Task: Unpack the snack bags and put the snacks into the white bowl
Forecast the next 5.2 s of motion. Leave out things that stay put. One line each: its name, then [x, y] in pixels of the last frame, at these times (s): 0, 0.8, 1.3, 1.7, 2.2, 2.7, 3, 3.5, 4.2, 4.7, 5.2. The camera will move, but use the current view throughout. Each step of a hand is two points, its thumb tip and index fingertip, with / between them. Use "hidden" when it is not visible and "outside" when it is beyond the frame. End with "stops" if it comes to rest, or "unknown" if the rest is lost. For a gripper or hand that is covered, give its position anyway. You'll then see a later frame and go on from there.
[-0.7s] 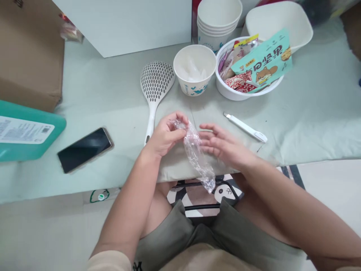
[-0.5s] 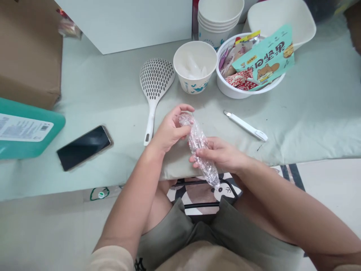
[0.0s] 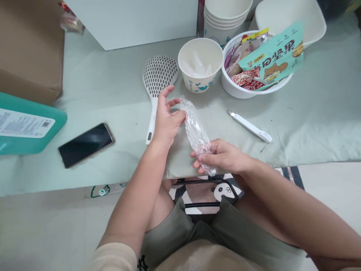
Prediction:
clear crinkled plastic wrap: [197, 135] [200, 133] [223, 123] [226, 119] [211, 134] [208, 131] [209, 141] [219, 132] [216, 129] [218, 129] [214, 130]
left hand: [184, 109]/[173, 87] [197, 119]/[197, 112] [205, 120]/[202, 122] [222, 139]/[206, 146] [221, 152]/[212, 161] [217, 122]/[222, 138] [216, 123]/[223, 139] [209, 145]/[216, 134] [210, 138]/[205, 145] [211, 141]/[222, 127] [219, 140]/[223, 122]
right hand: [196, 158]/[192, 157] [205, 164]/[195, 165] [246, 123]/[210, 118] [239, 115]/[224, 100] [220, 131]/[211, 111] [211, 143]/[210, 146] [212, 150]/[212, 157] [217, 149]/[215, 158] [219, 138]/[212, 131] [216, 139]/[217, 143] [215, 145]/[213, 148]

